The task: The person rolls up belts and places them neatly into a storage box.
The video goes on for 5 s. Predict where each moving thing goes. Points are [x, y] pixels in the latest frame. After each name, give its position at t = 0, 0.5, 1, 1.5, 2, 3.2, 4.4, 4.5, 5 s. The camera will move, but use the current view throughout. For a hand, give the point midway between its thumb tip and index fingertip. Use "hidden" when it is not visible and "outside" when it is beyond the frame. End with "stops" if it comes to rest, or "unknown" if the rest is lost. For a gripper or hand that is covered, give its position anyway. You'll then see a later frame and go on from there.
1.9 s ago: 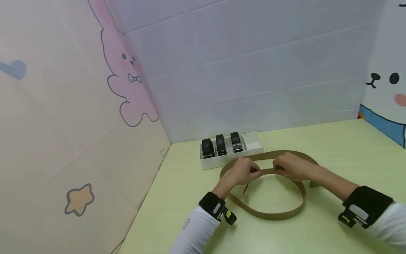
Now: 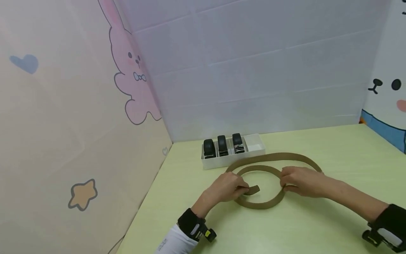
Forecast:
tan canvas belt: [265, 169] [263, 174] [263, 175] [261, 176] [262, 176] [256, 171] [252, 171] [252, 171] [253, 189]
left hand: [248, 191] [255, 196] [254, 197] [253, 197] [254, 199] [261, 191] [266, 200] [267, 206] [257, 210]
right hand: [283, 192] [264, 200] [274, 194] [269, 195] [293, 177] [262, 213] [264, 192] [265, 192] [270, 193]

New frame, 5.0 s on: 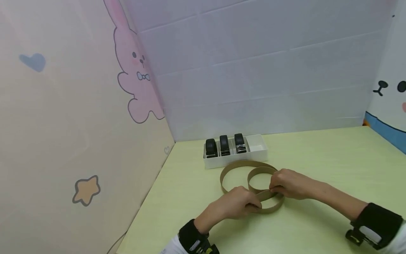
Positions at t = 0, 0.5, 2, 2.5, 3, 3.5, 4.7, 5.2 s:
tan canvas belt: [254, 190] [260, 193] [262, 195] [262, 195] [260, 196] [267, 175] [266, 179] [270, 199]
left hand: [258, 211] [224, 194] [220, 182] [222, 188] [236, 173] [266, 194] [270, 204] [262, 200]
right hand: [272, 193] [278, 196] [280, 198] [280, 199] [278, 202] [277, 202] [275, 173] [291, 182]

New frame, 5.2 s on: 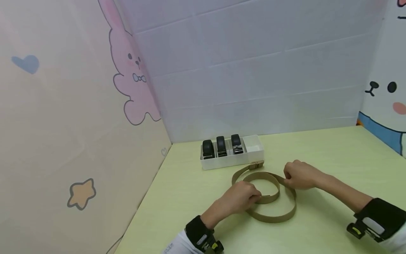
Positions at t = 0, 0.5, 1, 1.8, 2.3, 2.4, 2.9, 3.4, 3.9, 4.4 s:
tan canvas belt: [268, 199] [266, 201] [264, 201] [276, 186] [277, 185] [277, 186] [262, 178] [263, 178] [263, 179] [266, 203]
right hand: [287, 182] [282, 182] [253, 169] [310, 173] unknown

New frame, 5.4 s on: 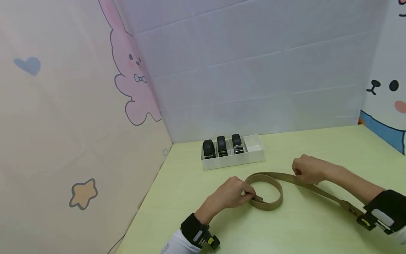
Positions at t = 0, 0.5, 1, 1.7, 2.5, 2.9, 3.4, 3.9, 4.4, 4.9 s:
tan canvas belt: [278, 186] [265, 203] [265, 203] [265, 203] [257, 200] [257, 201] [254, 190] [256, 206] [258, 204] [257, 197]
left hand: [254, 197] [256, 197] [257, 198] [256, 197] [226, 179] [232, 181] [231, 182] [250, 184] [249, 186] [243, 179]
right hand: [297, 177] [263, 198] [263, 200] [260, 199] [274, 197] [271, 199] [268, 204] [264, 207] [268, 193] [318, 180]

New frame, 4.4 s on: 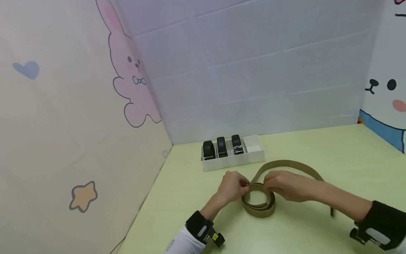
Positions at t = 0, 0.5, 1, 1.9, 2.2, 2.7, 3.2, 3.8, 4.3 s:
tan canvas belt: [259, 205] [257, 198] [260, 194] [264, 202] [264, 203] [278, 201] [275, 201] [266, 206] [267, 207]
left hand: [249, 186] [243, 180] [243, 178] [253, 179] [255, 179] [273, 208] [250, 209] [240, 184] [235, 182]
right hand: [268, 193] [319, 180] [292, 201] [260, 179] [258, 181] [264, 180] [273, 180] [271, 186] [271, 186]

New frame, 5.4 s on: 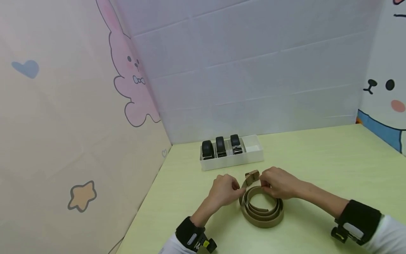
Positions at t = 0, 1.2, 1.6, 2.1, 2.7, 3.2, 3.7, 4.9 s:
tan canvas belt: [261, 207] [259, 210] [259, 209] [256, 208] [255, 205] [253, 203] [254, 203] [256, 195]
left hand: [242, 192] [257, 187] [257, 189] [254, 188] [249, 185] [249, 181] [250, 182] [256, 203]
right hand: [263, 190] [260, 190] [263, 179] [276, 183] [278, 197] [263, 205] [262, 203] [260, 200]

